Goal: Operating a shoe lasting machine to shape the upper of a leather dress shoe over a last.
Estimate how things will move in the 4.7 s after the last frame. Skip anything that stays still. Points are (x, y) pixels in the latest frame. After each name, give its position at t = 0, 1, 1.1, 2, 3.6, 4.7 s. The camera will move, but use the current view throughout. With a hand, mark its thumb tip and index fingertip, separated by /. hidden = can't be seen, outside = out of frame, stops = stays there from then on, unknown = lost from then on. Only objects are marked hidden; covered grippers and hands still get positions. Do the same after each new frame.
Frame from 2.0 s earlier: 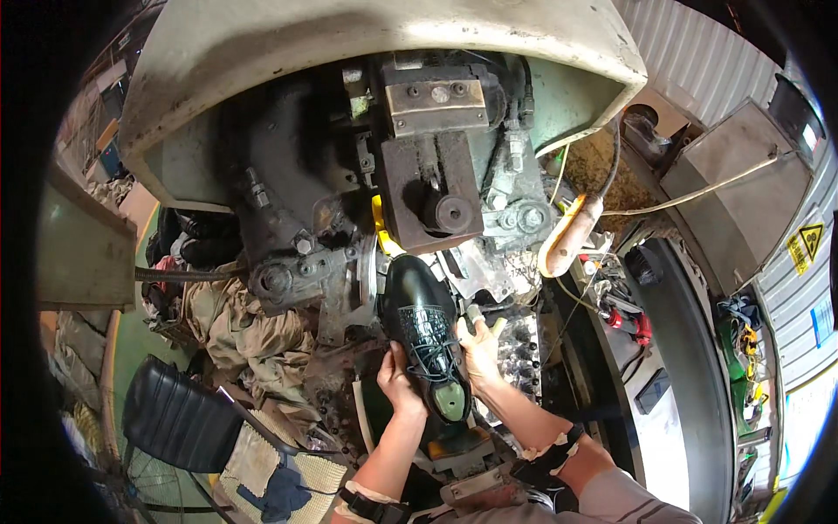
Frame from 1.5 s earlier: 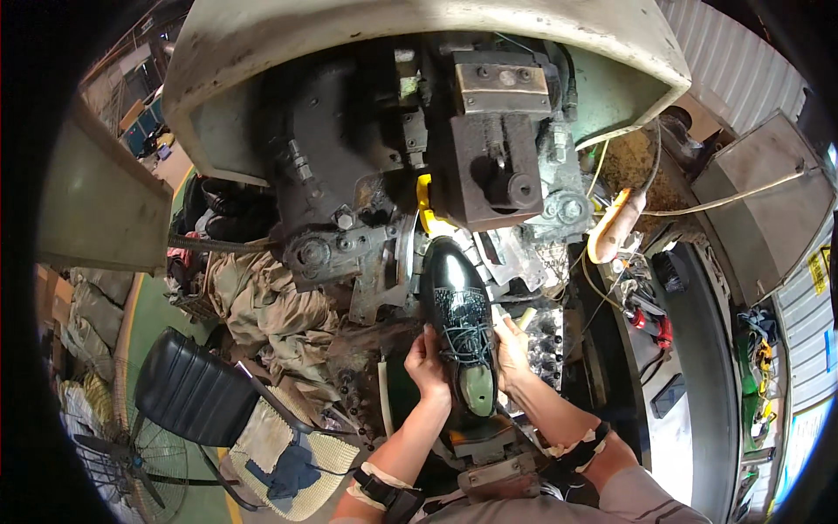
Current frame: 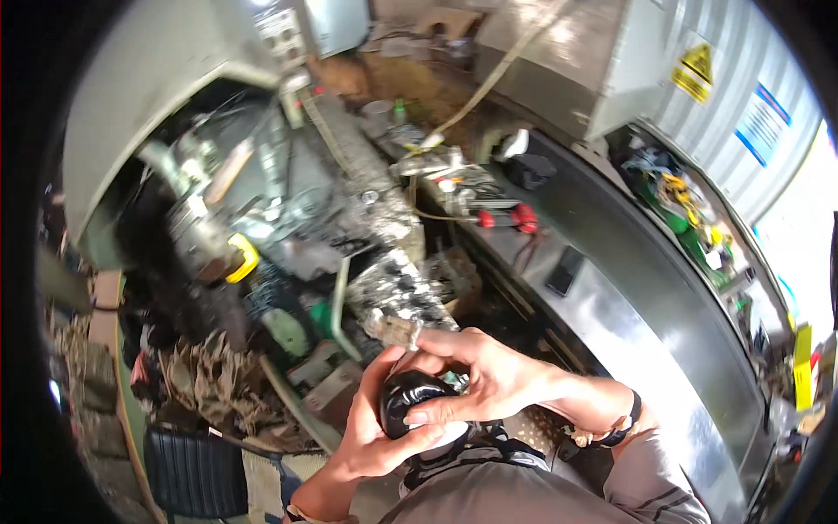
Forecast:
left hand: (439, 429)/(401, 347) (415, 518)/(410, 512) outside unknown
right hand: (417, 414)/(401, 370) (586, 299)/(588, 288) (458, 374)/(451, 358) outside outside (187, 490)/(191, 495)

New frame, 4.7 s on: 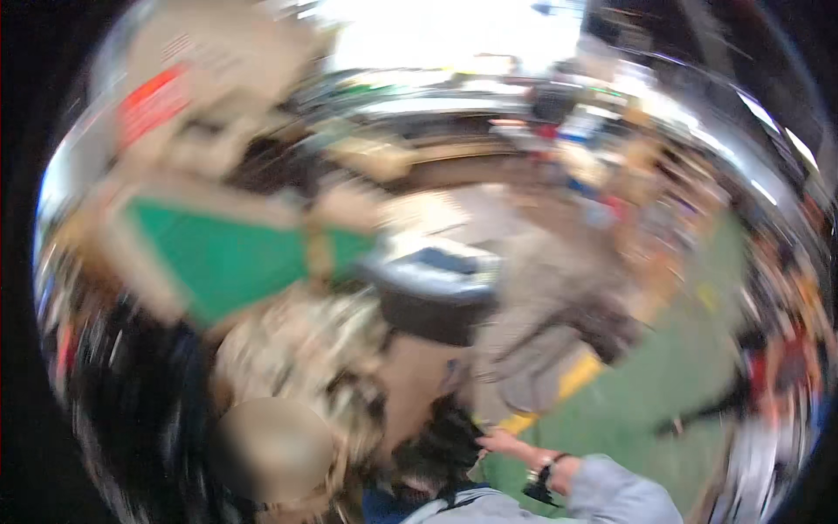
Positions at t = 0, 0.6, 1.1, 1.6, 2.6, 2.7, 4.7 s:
beige metal cabinet door: (121, 247) (121, 247) (121, 247) (121, 247) (121, 201) (122, 198) (91, 181)
left hand: outside (269, 399)/(275, 402) (189, 438)/(196, 445) (99, 339)/(101, 349) (111, 234)/(110, 232) (111, 235)/(110, 232) (153, 175)/(159, 180)
right hand: (477, 440)/(485, 442) (405, 424)/(408, 419) (318, 330)/(317, 315) (201, 251)/(201, 248) (98, 208)/(96, 189) (99, 210)/(97, 190) (99, 228)/(98, 225)

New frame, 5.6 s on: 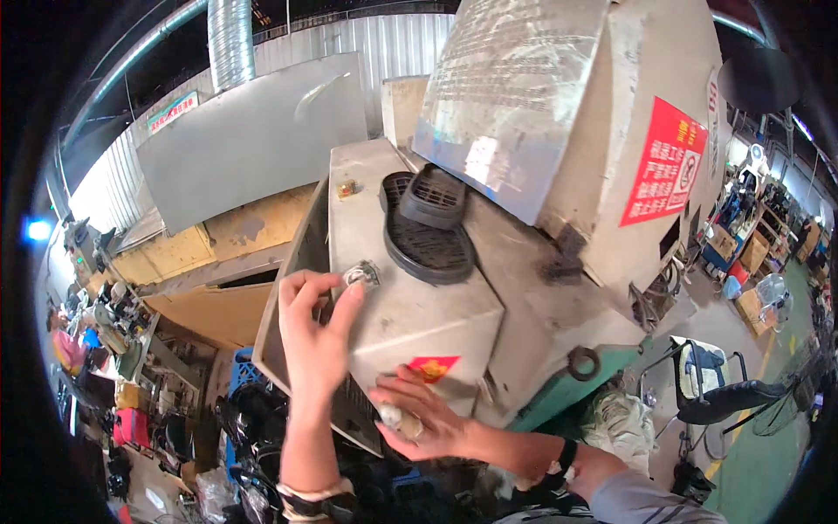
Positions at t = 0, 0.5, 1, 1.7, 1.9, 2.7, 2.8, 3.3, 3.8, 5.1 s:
left hand: (358, 300)/(342, 289) (562, 458)/(566, 444) (723, 406)/(715, 407) (719, 473)/(714, 474) (747, 483)/(743, 484) (779, 432)/(775, 432) (779, 427)/(775, 428) (784, 365)/(782, 365) (763, 358)/(761, 359) (679, 222)/(680, 218)
right hand: (394, 432)/(382, 417) (644, 510)/(650, 501) outside unknown

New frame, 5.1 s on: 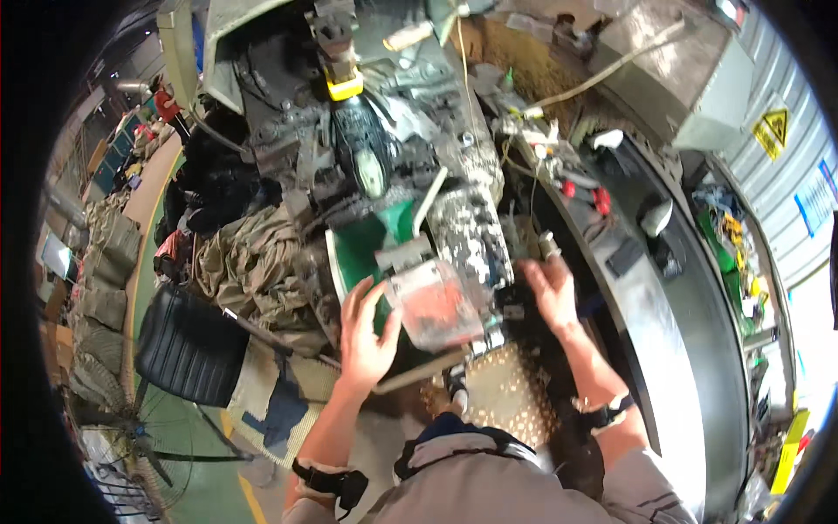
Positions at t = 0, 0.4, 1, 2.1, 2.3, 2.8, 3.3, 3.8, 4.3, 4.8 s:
black leather dress shoe on a last: (363, 147) (352, 133) (318, 274) (335, 281) (335, 285) (336, 316) (326, 319) (326, 311) (382, 321) (472, 277)
left hand: (395, 313)/(382, 287) (390, 173)/(339, 157) (295, 340)/(309, 310) (311, 338)/(347, 318) (315, 336)/(352, 319) (326, 343)/(361, 333) (319, 346)/(351, 335) (325, 333)/(354, 333) (350, 323)/(384, 324) (443, 304)/(477, 327)
right hand: (534, 265)/(535, 258) (466, 223)/(475, 214) (460, 232)/(464, 226) (461, 229)/(472, 211) (458, 229)/(474, 202) (463, 232)/(475, 227) (467, 230)/(477, 230) (471, 231)/(479, 223) (450, 216)/(450, 216) (541, 210)/(524, 208)

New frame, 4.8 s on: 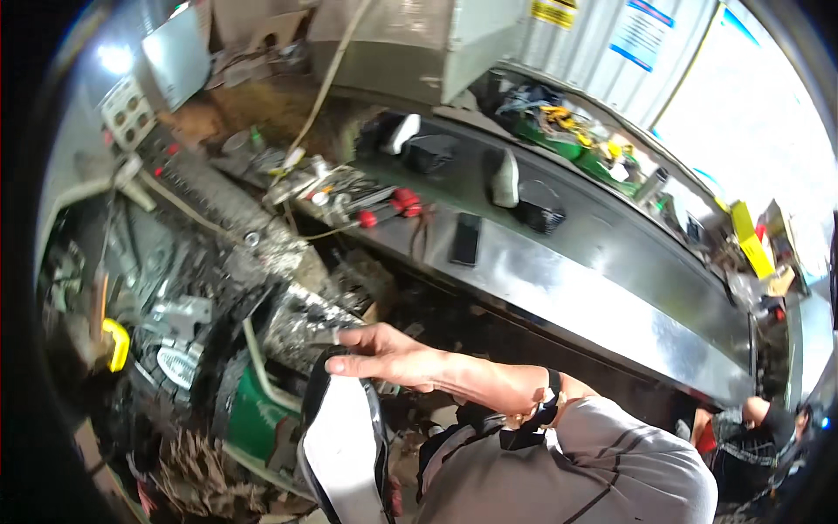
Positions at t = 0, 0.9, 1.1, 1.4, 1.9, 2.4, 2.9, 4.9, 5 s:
black leather dress shoe on a last: (344, 443) (665, 272) (665, 272) (665, 272) (665, 272) hidden hidden hidden hidden
loose black leather shoe upper: (540, 207) (540, 207) (548, 217) (577, 247) (557, 270) hidden hidden hidden hidden
left hand: (348, 466)/(388, 454) (480, 326)/(466, 312) (503, 298)/(495, 288) (508, 307)/(503, 301) (476, 433)/(465, 430) outside outside unknown
right hand: (340, 362)/(329, 343) (562, 253)/(575, 256) (550, 234)/(570, 254) (602, 253)/(593, 254) (580, 299)/(583, 271) (448, 519)/(428, 507) outside unknown

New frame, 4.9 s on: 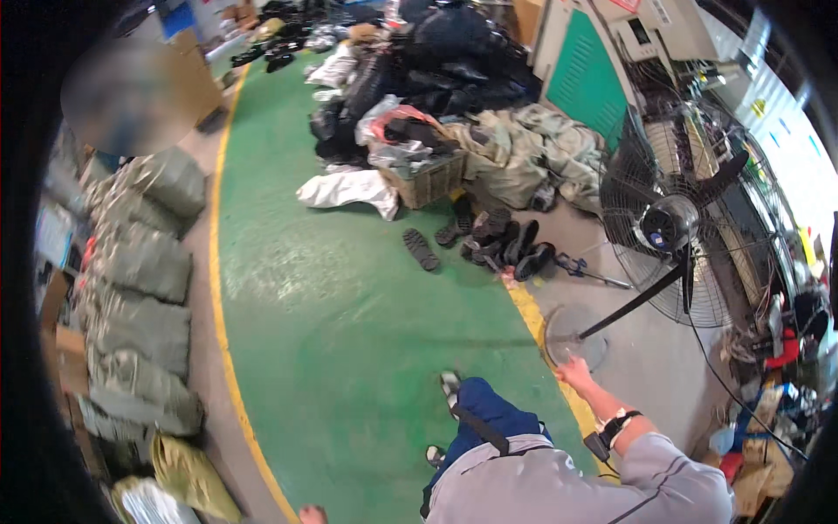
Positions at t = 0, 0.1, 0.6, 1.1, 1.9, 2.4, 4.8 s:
small electrical relay: hidden hidden hidden hidden hidden outside (585, 18)
left hand: (318, 500)/(318, 500) (300, 433)/(302, 434) (320, 335)/(319, 337) (407, 142)/(405, 147) (521, 11)/(520, 12) outside (583, 18)/(584, 18)
right hand: (557, 367)/(563, 357) (556, 384)/(562, 375) (517, 281)/(525, 286) (542, 253)/(552, 257) (604, 66)/(619, 71) (582, 15)/(584, 13) outside

